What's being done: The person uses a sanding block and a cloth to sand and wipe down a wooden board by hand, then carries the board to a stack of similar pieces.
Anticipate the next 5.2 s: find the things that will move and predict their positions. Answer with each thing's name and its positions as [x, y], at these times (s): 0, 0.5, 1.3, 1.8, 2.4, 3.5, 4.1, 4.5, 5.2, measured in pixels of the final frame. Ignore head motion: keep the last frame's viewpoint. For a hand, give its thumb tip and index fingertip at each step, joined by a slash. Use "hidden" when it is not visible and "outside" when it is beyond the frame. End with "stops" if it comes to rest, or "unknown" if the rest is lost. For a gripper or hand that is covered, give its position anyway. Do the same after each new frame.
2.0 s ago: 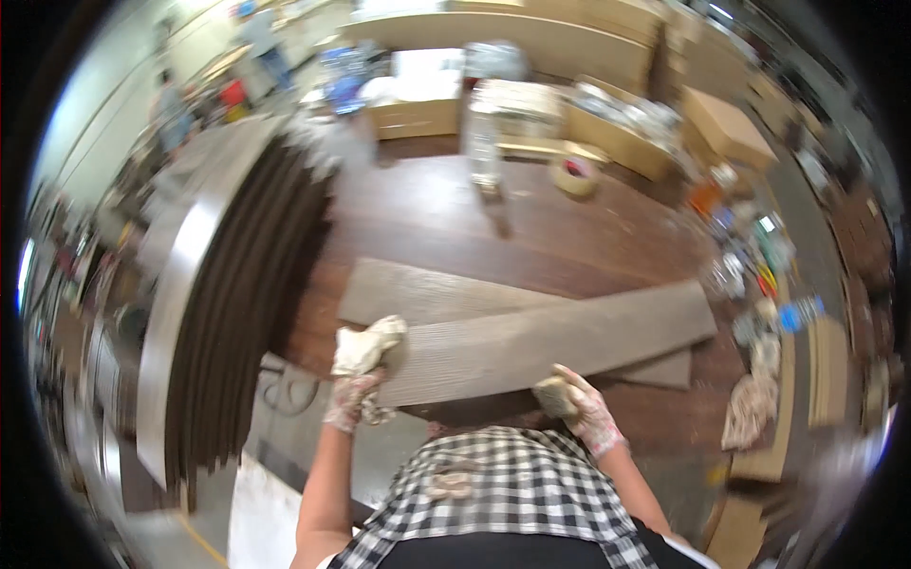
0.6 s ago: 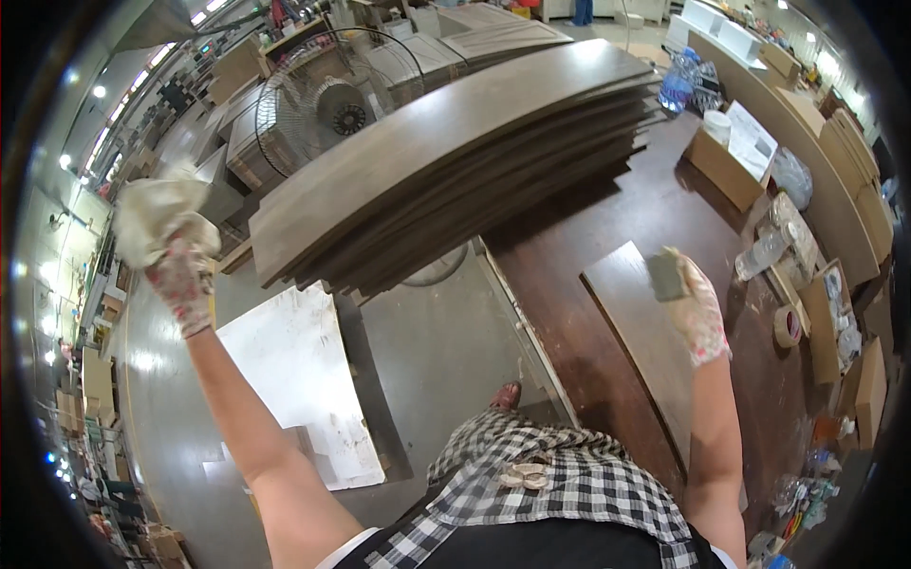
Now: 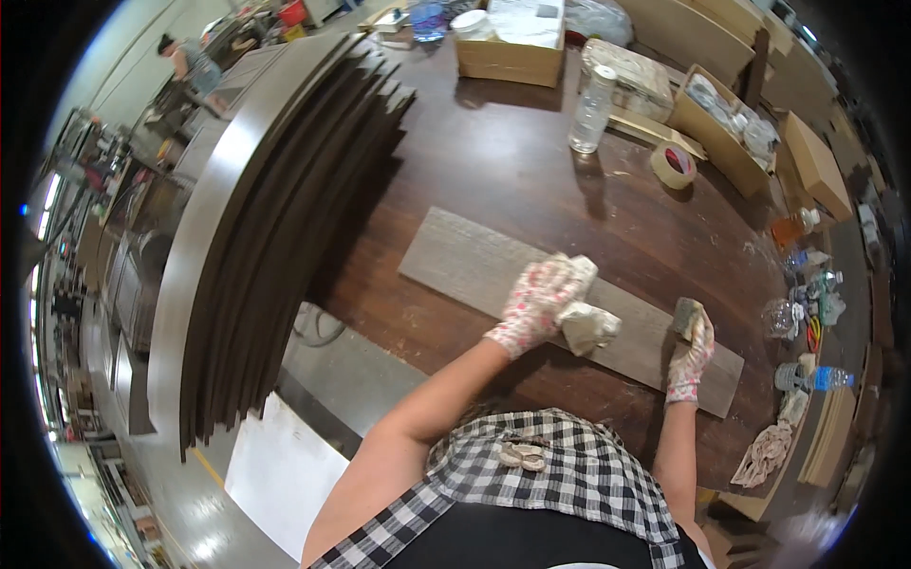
off-white wiping cloth: [584, 313] [394, 201] [284, 314] [251, 311] [270, 256] [468, 385] [434, 349] [432, 334] [431, 324]
gray sanding block: [686, 317] [751, 366] [706, 330] [757, 347] [731, 369] [402, 249] [729, 369] [729, 377] [731, 376]
gray-brown wooden board: [569, 310] [577, 326] [526, 367] [541, 348] [547, 355] stops
left hand: [565, 307]/[586, 271] [389, 217]/[385, 206] [293, 337]/[287, 338] [252, 312]/[285, 304] [287, 274]/[282, 249] [459, 387]/[463, 360] [426, 347]/[420, 324] [423, 334]/[415, 307] [426, 324]/[412, 298]
right hand: [700, 319]/[699, 307] [758, 373]/[760, 364] [723, 332]/[721, 320] [746, 358]/[753, 329] [739, 369]/[746, 353] [394, 259]/[400, 240] [723, 369]/[733, 358] [725, 376]/[734, 366] [729, 380]/[738, 370]

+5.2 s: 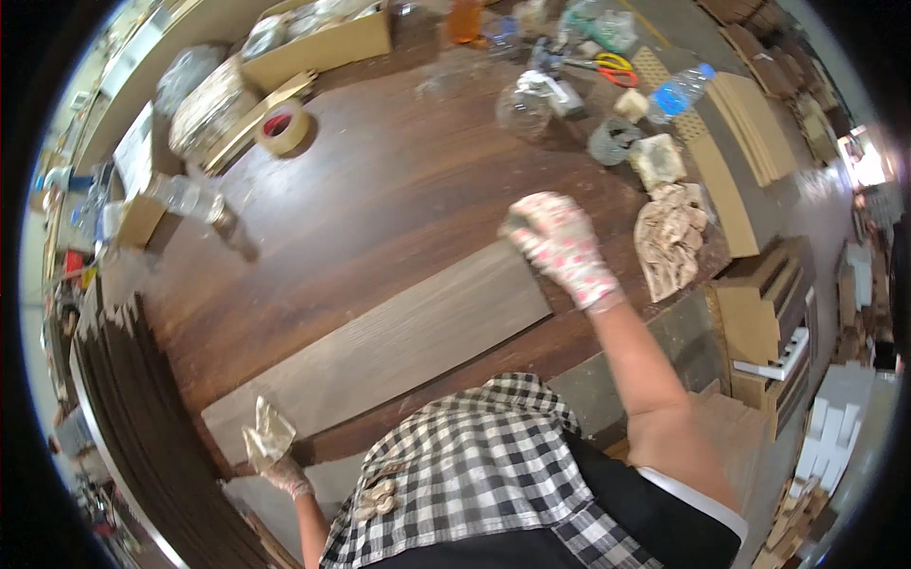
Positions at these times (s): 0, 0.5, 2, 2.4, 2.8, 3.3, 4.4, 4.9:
off-white wiping cloth: [269, 432] [269, 433] [318, 401] [509, 262] [527, 244] [507, 275] [183, 557] [173, 438]
gray sanding block: [515, 228] [668, 158] hidden hidden hidden hidden hidden hidden
gray-brown wooden board: [387, 351] [387, 351] [387, 351] [369, 346] [377, 371] [372, 385] [181, 508] [164, 472]
left hand: [264, 437]/[244, 430] [268, 436]/[247, 427] [316, 404]/[277, 370] [230, 423]/[212, 419] [248, 459]/[230, 460] [261, 486]/[276, 493] outside outside
right hand: [515, 235]/[520, 213] [670, 152]/[681, 142] [379, 337]/[357, 306] [480, 245]/[487, 225] [510, 224]/[511, 202] [499, 261]/[481, 220] [163, 515]/[171, 519] [157, 389]/[165, 389]

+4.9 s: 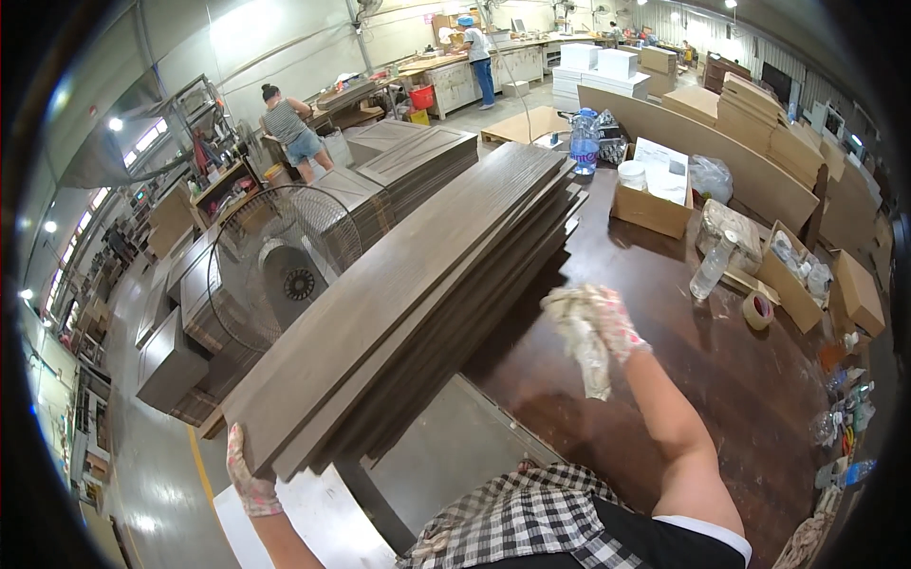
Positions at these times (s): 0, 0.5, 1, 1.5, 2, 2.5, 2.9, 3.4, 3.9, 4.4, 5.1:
off-white wiping cloth: [579, 330] [569, 361] [567, 411] [771, 409] stops
gray-brown wooden board: [399, 277] [410, 279] [405, 282] [397, 289] [408, 289] [422, 287] [424, 303] [429, 303] [388, 268] [409, 272] hidden
bundle of wooden boards: [413, 302] [413, 302] [413, 302] [413, 302] [430, 309] [441, 329] [448, 340] [448, 340] [416, 304] [434, 325] [440, 334]
left hand: [236, 436]/[241, 417] [227, 441]/[232, 429] [248, 434]/[251, 415] [260, 412]/[266, 392] [250, 432]/[267, 418] [252, 453]/[262, 440] [219, 437]/[227, 429] [223, 406]/[237, 405] [169, 392]/[178, 385] [214, 450]/[203, 432] [193, 440]/[205, 411]
right hand: [585, 290]/[578, 297] [564, 343]/[561, 330] [572, 396]/[570, 379] [737, 340]/[756, 315] [582, 170]/[593, 154] [562, 160]/[561, 161] [608, 212]/[596, 205] [602, 208]/[597, 216] [628, 161]/[621, 160] [623, 244]/[633, 209] [645, 230]/[632, 221]

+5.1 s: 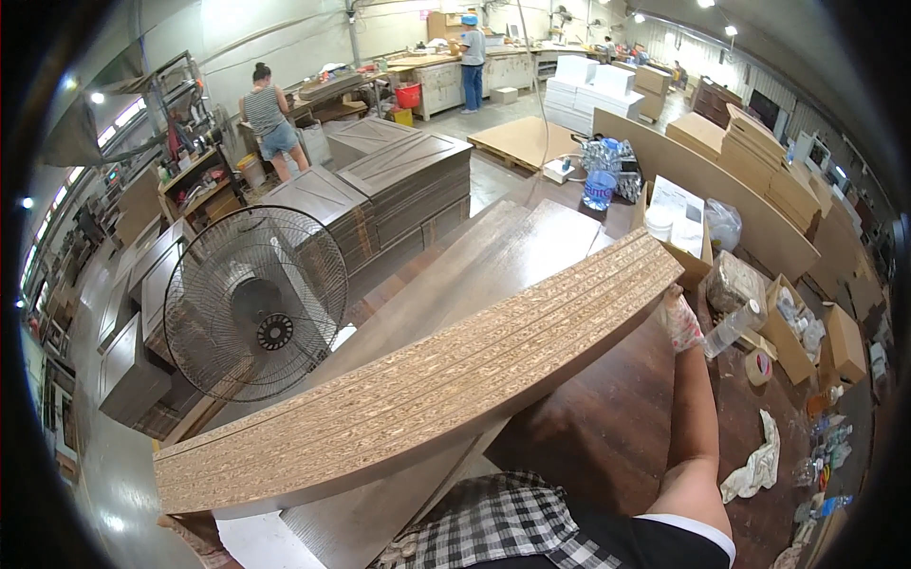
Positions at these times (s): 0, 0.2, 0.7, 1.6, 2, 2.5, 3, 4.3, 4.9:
bundle of wooden boards: [434, 387] [434, 387] [430, 381] [360, 415] [360, 422] outside outside outside outside
left hand: [168, 513]/[175, 475] [160, 515]/[168, 474] [167, 512]/[173, 465] [179, 524]/[187, 481] outside outside outside outside outside
right hand: [669, 288]/[650, 272] [652, 288]/[644, 276] [634, 311]/[643, 288] unknown

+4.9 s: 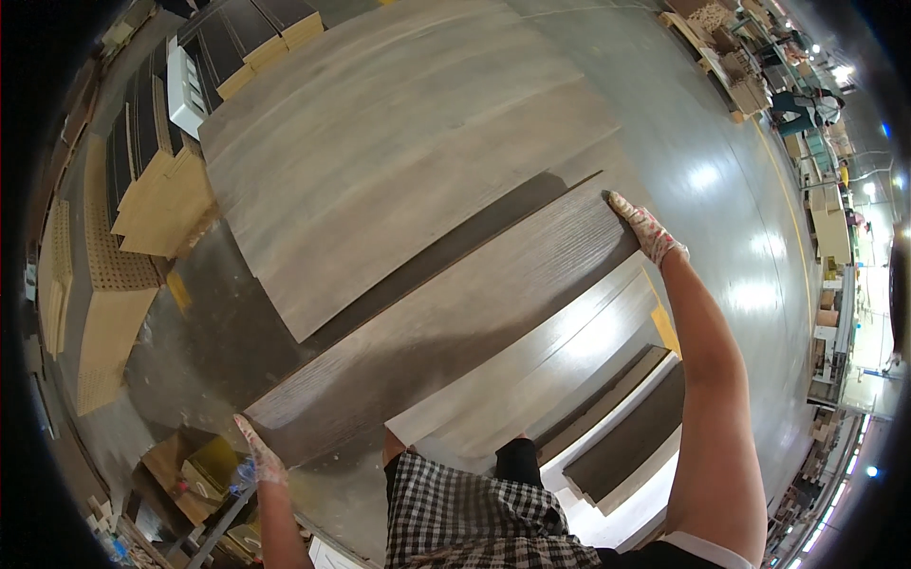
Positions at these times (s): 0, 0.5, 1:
bundle of wooden boards: [448, 316] [463, 310] [467, 286]
left hand: [232, 421]/[241, 415] [245, 419]/[256, 413] [311, 387]/[326, 376]
right hand: [611, 195]/[602, 215] [630, 253]/[623, 258] [557, 260]/[546, 264]

